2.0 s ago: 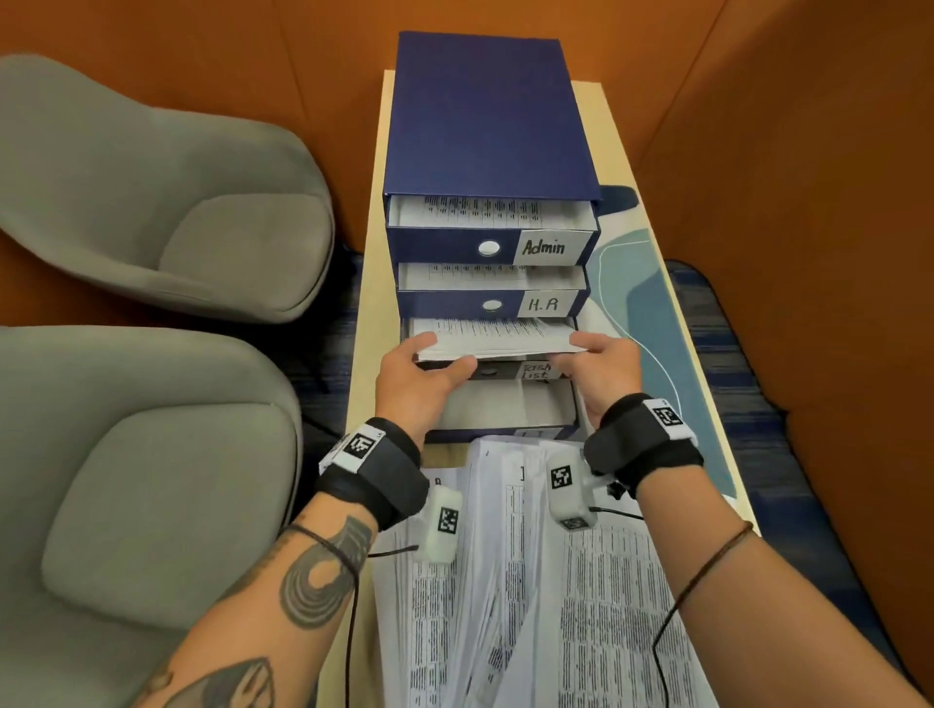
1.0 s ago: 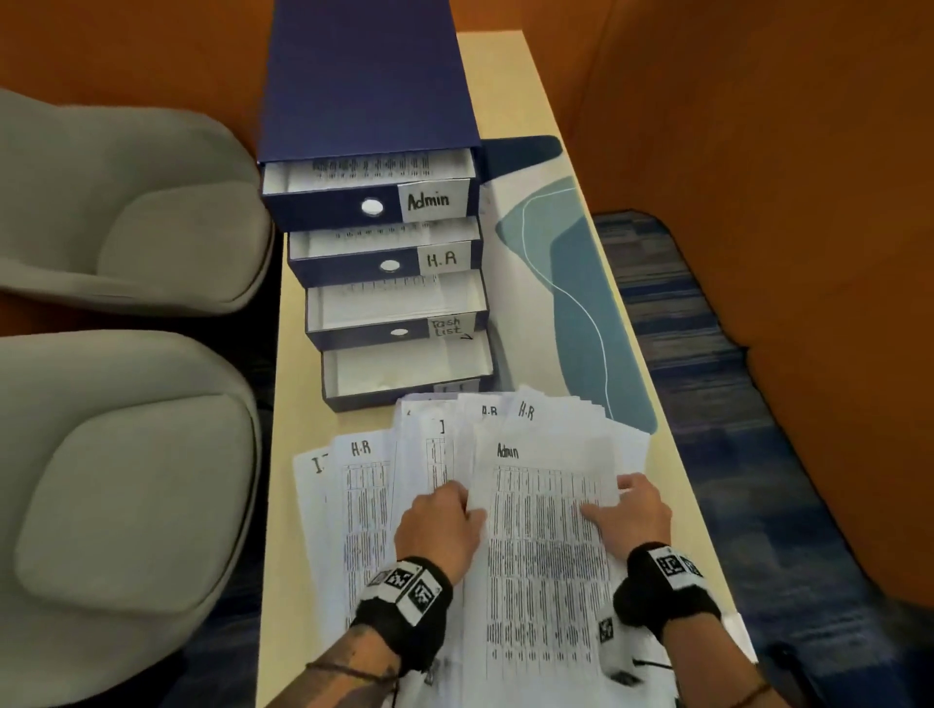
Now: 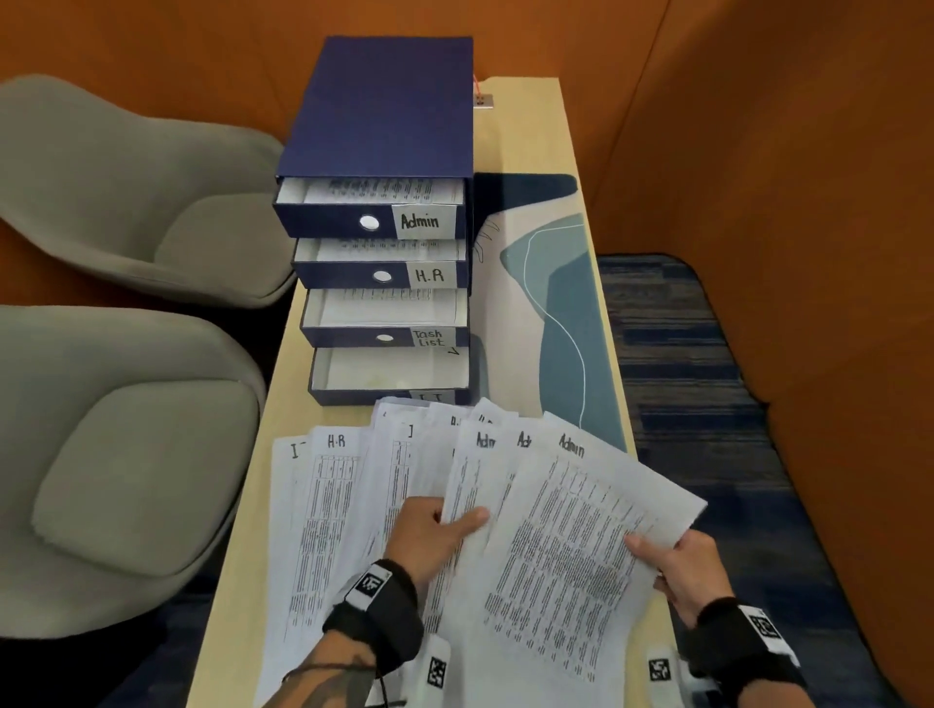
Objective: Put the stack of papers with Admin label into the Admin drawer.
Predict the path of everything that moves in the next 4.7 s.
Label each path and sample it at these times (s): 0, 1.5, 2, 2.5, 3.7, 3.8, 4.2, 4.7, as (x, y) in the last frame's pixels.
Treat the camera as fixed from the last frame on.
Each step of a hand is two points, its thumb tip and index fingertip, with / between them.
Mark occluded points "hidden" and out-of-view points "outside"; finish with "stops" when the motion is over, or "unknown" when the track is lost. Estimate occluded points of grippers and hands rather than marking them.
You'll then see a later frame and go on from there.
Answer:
Admin paper stack: (562, 562) (577, 585) (572, 581) (581, 588) (560, 598) (555, 597) (555, 489) (580, 482)
left hand: (490, 515)/(478, 529) (487, 526)/(475, 501) (507, 530)/(516, 516) (464, 509)/(434, 478) (432, 506)/(431, 511) (449, 499)/(443, 513) (497, 487)/(484, 453) (493, 492)/(480, 477)
right hand: (629, 545)/(629, 526) (638, 543)/(633, 518) (629, 524)/(614, 502) (651, 544)/(640, 510) (673, 571)/(662, 522) (658, 555)/(649, 509) (618, 453)/(634, 409) (602, 500)/(608, 476)

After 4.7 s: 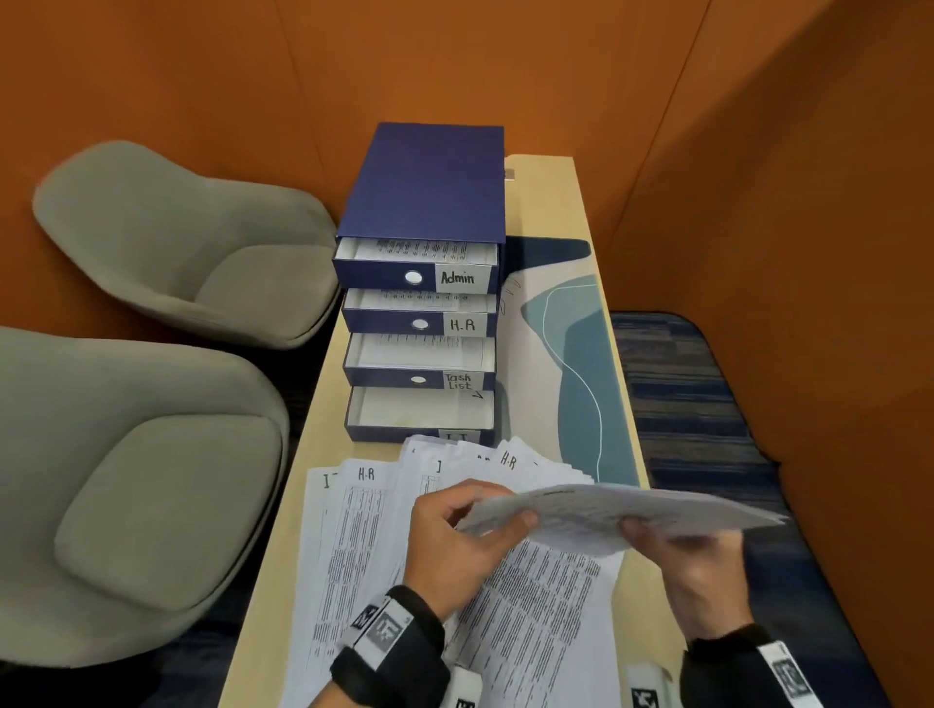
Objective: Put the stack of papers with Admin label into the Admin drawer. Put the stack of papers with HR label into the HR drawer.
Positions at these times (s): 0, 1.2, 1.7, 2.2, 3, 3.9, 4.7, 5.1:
Admin paper stack: (606, 515) (424, 303) (417, 280) (420, 253) stops
HR paper stack: (540, 613) (540, 613) (540, 613) (540, 613) (540, 613) (510, 599) (550, 608) (556, 583)
left hand: (527, 520)/(515, 506) (334, 325)/(350, 335) (308, 287)/(321, 277) (350, 252)/(350, 242) (405, 330)/(398, 319) (447, 549)/(428, 541) (503, 523)/(495, 503) (484, 505)/(483, 498)
right hand: (626, 533)/(632, 510) (485, 329)/(473, 309) (481, 284)/(477, 278) (432, 269)/(448, 260) (438, 290)/(455, 272) (573, 565)/(615, 536) (631, 556)/(618, 535) (631, 537)/(629, 523)

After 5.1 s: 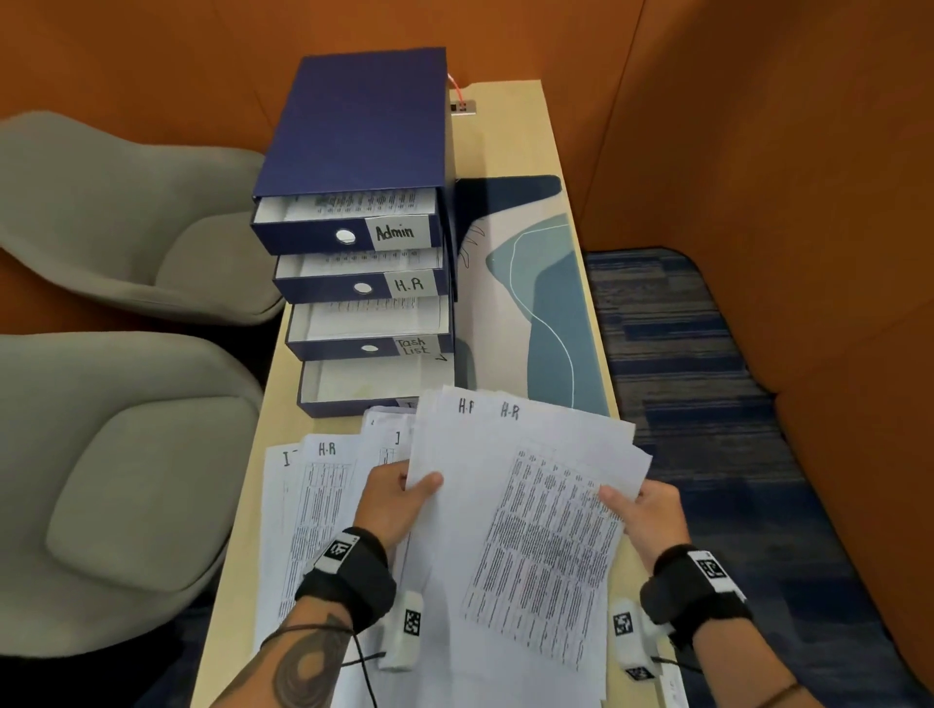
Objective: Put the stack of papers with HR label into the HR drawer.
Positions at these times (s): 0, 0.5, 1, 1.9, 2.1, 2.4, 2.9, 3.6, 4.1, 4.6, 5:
HR paper stack: (528, 543) (552, 568) (547, 569) (561, 564) (580, 575) (571, 584) (551, 590) (562, 593) (566, 596) (562, 592) (582, 585)
left hand: (443, 475)/(441, 468) (444, 481)/(393, 418) (495, 512)/(480, 492) (457, 508)/(425, 474) (470, 517)/(419, 469) (451, 506)/(441, 492) (478, 523)/(446, 535) (475, 489)/(458, 481) (408, 480)/(394, 487) (484, 509)/(482, 524) (438, 500)/(384, 474)
right hand: (601, 492)/(601, 479) (622, 510)/(613, 491) (600, 519)/(603, 494) (607, 498)/(624, 484) (633, 525)/(660, 497) (614, 537)/(626, 507) (602, 524)/(612, 492) (614, 527)/(618, 487) (633, 536)/(622, 503) (616, 517)/(604, 484) (635, 528)/(637, 491)

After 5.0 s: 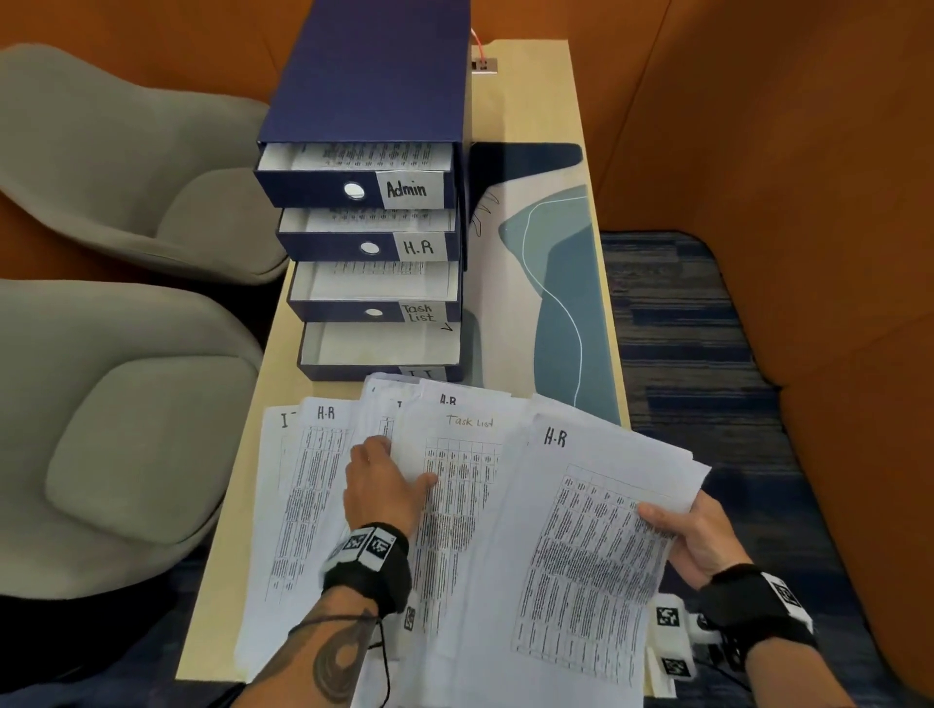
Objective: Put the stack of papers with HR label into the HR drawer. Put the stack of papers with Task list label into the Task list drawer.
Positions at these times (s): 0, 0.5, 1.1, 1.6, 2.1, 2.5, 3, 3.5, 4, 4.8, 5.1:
HR paper stack: (576, 562) (575, 391) (510, 461) (405, 346) (382, 315) (370, 252) (375, 228) (369, 221) stops
Task list paper stack: (455, 511) (455, 511) (455, 511) (455, 511) (455, 511) (455, 511) (455, 511) (455, 511) (461, 533) (534, 567) (534, 564)
left hand: (436, 470)/(383, 440) (489, 439)/(474, 407) (440, 454)/(433, 450) (306, 318)/(319, 320) (252, 303)/(280, 301) (235, 247)/(233, 246) (275, 225)/(262, 217) (393, 415)/(385, 408) (394, 451)/(391, 449) (413, 462)/(387, 446) (406, 461)/(366, 427)
right hand: (636, 510)/(639, 473) (656, 417)/(651, 384) (556, 448)/(536, 443) (447, 323)/(448, 301) (427, 307)/(418, 292) (397, 228)/(402, 225) (416, 235)/(420, 227) (413, 215)/(414, 226) (520, 445)/(540, 429) (607, 509)/(610, 491) (613, 506)/(614, 488)

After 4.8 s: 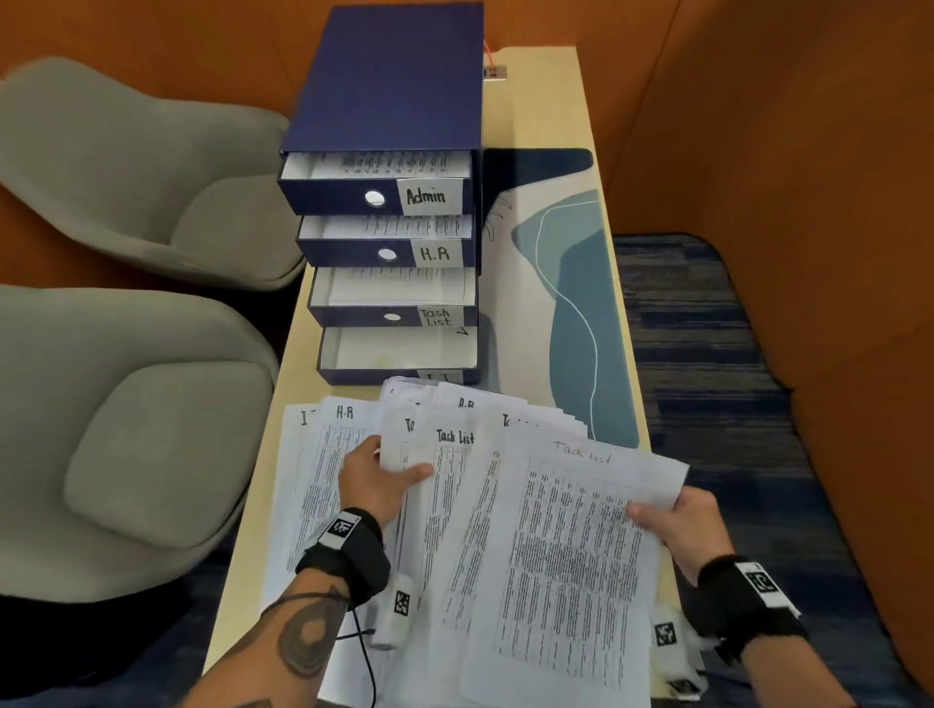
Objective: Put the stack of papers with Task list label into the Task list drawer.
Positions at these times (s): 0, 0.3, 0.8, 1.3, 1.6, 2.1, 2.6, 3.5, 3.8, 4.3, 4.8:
Task list paper stack: (555, 569) (556, 566) (572, 553) (573, 563) (559, 562) (583, 555) (557, 554) (589, 577) (585, 573) (568, 571) (586, 577)
left hand: (434, 465)/(407, 449) (427, 464)/(386, 431) (498, 487)/(481, 498) (423, 458)/(418, 485) (461, 477)/(443, 481) (439, 460)/(430, 460) (458, 464)/(458, 458) (414, 442)/(385, 446) (402, 467)/(388, 484) (473, 495)/(480, 503) (445, 457)/(454, 471)
right hand: (627, 512)/(630, 493) (633, 508)/(634, 491) (618, 494)/(621, 474) (625, 506)/(626, 490) (597, 499)/(602, 477) (644, 503)/(643, 476) (599, 480)/(605, 449) (653, 512)/(637, 477) (649, 511)/(632, 477) (618, 494)/(604, 461) (640, 512)/(637, 476)

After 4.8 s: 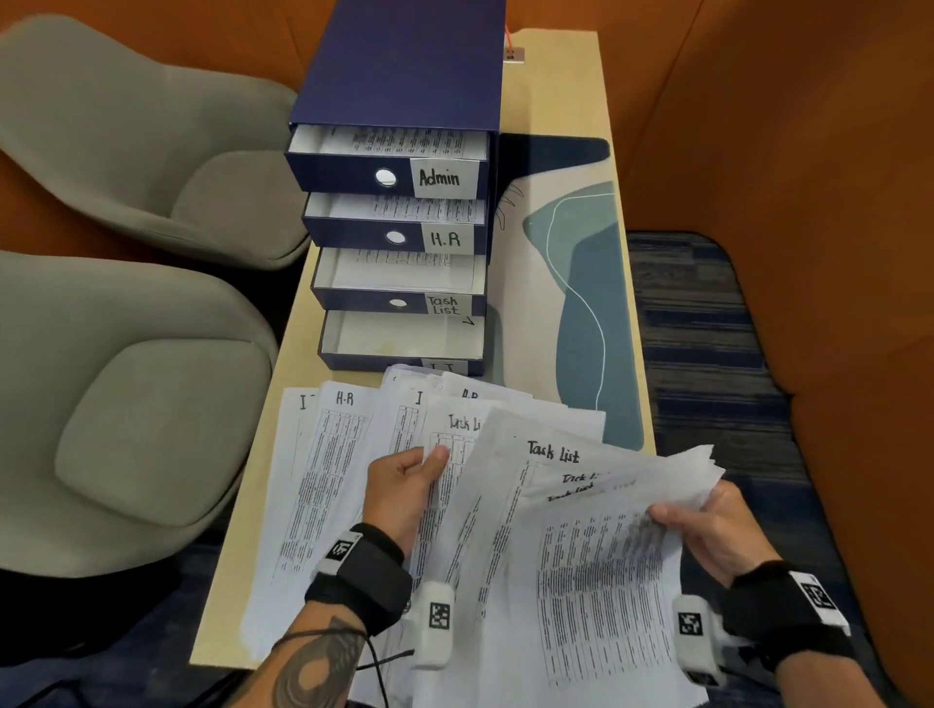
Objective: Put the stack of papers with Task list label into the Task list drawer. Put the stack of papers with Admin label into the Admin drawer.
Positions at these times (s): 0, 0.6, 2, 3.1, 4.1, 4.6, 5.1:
Task list paper stack: (584, 577) (585, 570) (613, 441) (625, 529) (401, 334) (393, 269) (390, 270)
left hand: (447, 449)/(456, 464) (490, 455)/(495, 475) (522, 458)/(520, 441) (499, 506)/(504, 478) (333, 378)/(344, 379) (324, 255)/(326, 267) (400, 413)/(397, 417)
right hand: (646, 516)/(642, 478) (658, 519)/(647, 480) (611, 467)/(637, 417) (613, 476)/(597, 455) (462, 354)/(460, 342) (450, 294)/(466, 282) (469, 266)/(486, 265)

